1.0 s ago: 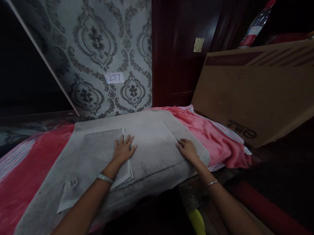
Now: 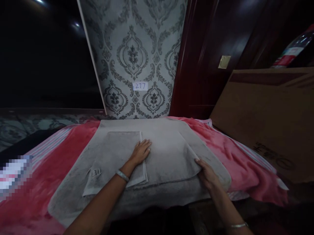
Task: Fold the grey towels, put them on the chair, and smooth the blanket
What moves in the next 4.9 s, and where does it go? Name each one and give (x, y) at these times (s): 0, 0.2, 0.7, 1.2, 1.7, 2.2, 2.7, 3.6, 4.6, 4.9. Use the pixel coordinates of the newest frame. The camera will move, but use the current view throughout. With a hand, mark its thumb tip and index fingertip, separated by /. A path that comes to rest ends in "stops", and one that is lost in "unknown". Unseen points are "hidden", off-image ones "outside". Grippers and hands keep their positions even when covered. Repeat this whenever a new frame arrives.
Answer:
small grey towel: (145, 159) (144, 158) (133, 160) (134, 158) (129, 160) stops
left hand: (148, 150)/(151, 143) (146, 147)/(149, 142) (135, 135)/(140, 139) (140, 143)/(141, 138) (122, 147)/(121, 147) (123, 156)/(123, 150) (119, 163)/(120, 155) (131, 147)/(134, 141) (129, 139)/(125, 134) (129, 139)/(124, 134)
right hand: (195, 159)/(191, 158) (191, 160)/(189, 159) (144, 154)/(140, 149) (153, 154)/(149, 151) (170, 154)/(166, 155) (170, 155)/(167, 155) (170, 155)/(168, 155) (129, 185)/(123, 172) (135, 141)/(137, 135) unknown

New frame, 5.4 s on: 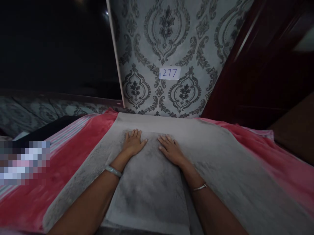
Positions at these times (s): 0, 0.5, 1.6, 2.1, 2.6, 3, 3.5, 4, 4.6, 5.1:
left hand: (146, 140)/(140, 131) (151, 160)/(148, 145) (143, 222)/(145, 188) (121, 231)/(128, 203) (125, 212)/(131, 191) (136, 210)/(136, 186) (142, 217)/(138, 189) (136, 205)/(138, 191) (135, 213)/(136, 190) (129, 209)/(135, 190)
right hand: (159, 147)/(157, 138) (157, 169)/(157, 153) (159, 224)/(155, 193) outside/(156, 208) (159, 198)/(152, 180) (133, 143)/(134, 133) (133, 138)/(135, 135) (130, 130)/(135, 134) (131, 128)/(135, 131) unknown

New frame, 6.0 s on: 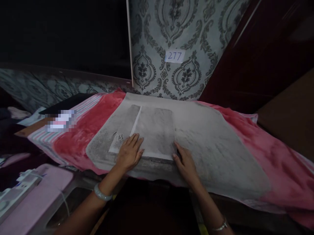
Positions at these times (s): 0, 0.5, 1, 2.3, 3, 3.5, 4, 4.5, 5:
small grey towel: (149, 133) (147, 128) (148, 130) (154, 96) (165, 131) (165, 131) (154, 138) (152, 142) (150, 142)
left hand: (142, 148)/(143, 138) (144, 154)/(144, 140) (135, 150)/(142, 141) (131, 130)/(125, 122) (138, 139)/(138, 137) (148, 136)/(146, 131) (128, 130)/(127, 123) (126, 138)/(122, 132) (126, 138)/(122, 131)
right hand: (174, 153)/(172, 143) (175, 138)/(170, 132) (178, 154)/(172, 140) (168, 70)/(164, 64) (182, 101)/(181, 97) (189, 130)/(191, 125) (179, 140)/(177, 133) (177, 118)/(178, 114) unknown

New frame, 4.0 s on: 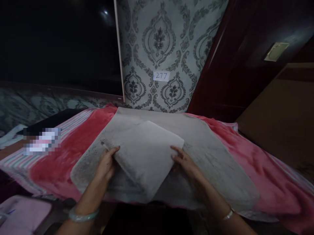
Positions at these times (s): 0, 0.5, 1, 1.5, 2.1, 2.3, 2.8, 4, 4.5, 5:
small grey towel: (146, 155) (145, 160) (142, 160) (157, 149) (159, 160) (159, 161) (159, 157) stops
left hand: (120, 148)/(119, 141) (118, 158)/(114, 151) (118, 157)/(114, 150) (121, 136)/(118, 129) (133, 155)/(126, 143) (133, 157)/(124, 146) (132, 168)/(129, 150) (141, 137)/(140, 129) (143, 140)/(141, 133) (146, 140)/(142, 132)
right hand: (172, 155)/(169, 147) (169, 132)/(170, 127) unknown

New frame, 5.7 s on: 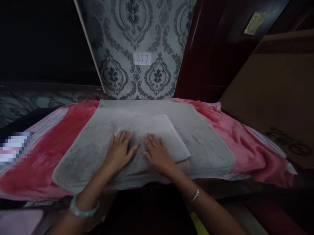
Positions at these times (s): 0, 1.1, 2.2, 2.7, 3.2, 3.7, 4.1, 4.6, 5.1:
left hand: (134, 145)/(130, 133) (133, 157)/(131, 143) (136, 129)/(133, 121) (140, 148)/(139, 135) (126, 180)/(133, 157) (120, 180)/(133, 162) (121, 177)/(133, 162) (121, 182)/(127, 169) (130, 141)/(129, 132)
right hand: (146, 151)/(146, 138) (154, 126)/(156, 120) (144, 123)/(145, 118) (144, 124)/(145, 119) (142, 125)/(142, 121) (111, 134)/(113, 126) (111, 130)/(113, 123) (129, 168)/(120, 158) (135, 148)/(134, 137)

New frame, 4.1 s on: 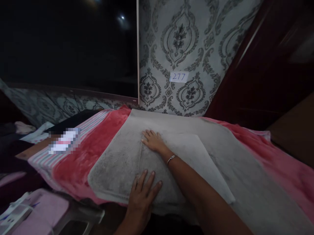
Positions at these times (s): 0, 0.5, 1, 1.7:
left hand: (146, 195)/(161, 183) (148, 203)/(157, 190) (158, 156)/(158, 145) (161, 159)/(158, 146)
right hand: (141, 140)/(142, 132) (157, 189)/(149, 174) (164, 166)/(163, 153) (168, 152)/(164, 142)

